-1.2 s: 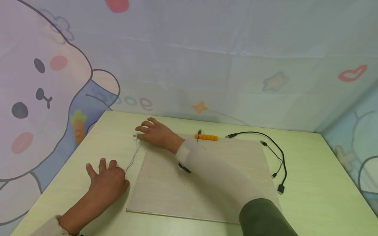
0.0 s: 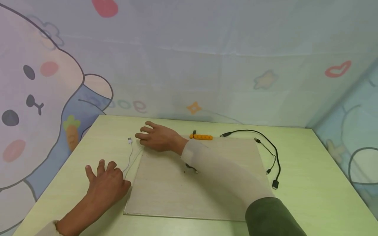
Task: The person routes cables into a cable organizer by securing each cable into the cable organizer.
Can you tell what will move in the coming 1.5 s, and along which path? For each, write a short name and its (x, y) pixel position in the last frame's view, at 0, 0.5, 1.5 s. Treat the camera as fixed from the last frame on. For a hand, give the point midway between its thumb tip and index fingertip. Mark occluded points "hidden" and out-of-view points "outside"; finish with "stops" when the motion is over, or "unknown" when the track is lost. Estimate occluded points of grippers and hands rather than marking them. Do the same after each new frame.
white USB cable: (134, 160) (139, 163) (147, 163)
left hand: (125, 179) (129, 180) (141, 180)
right hand: (147, 140) (153, 139) (160, 139)

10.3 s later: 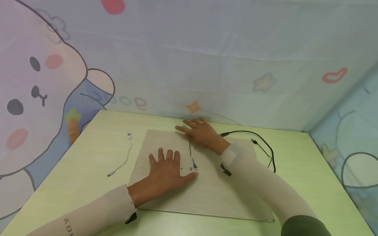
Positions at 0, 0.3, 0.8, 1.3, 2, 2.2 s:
left hand: (186, 160) (184, 160) (177, 160) (173, 161) (163, 159) (161, 159)
right hand: (180, 131) (175, 132) (171, 136) (167, 137) (161, 137) (160, 138)

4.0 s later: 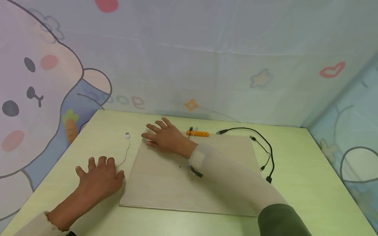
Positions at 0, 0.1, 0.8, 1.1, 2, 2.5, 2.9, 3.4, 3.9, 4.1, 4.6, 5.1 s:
white USB cable: (126, 156) (126, 156) (127, 155) (127, 155) (128, 157) (128, 158) (127, 158) (127, 158) (128, 156) (128, 157) (133, 157) (138, 157)
left hand: (120, 164) (118, 166) (113, 170) (114, 168) (112, 172) (113, 173) (114, 174) (113, 176) (112, 177) (112, 177) (116, 176) (124, 175)

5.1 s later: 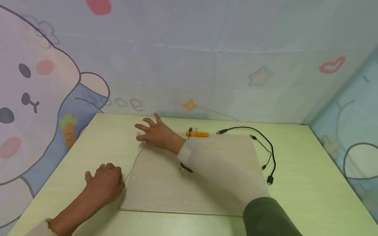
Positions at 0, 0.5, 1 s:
white USB cable: (135, 162) (141, 160) (147, 160)
left hand: (123, 179) (131, 178) (139, 176)
right hand: (145, 139) (150, 137) (156, 135)

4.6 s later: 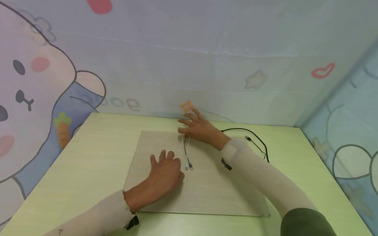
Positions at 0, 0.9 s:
left hand: (178, 169) (185, 166)

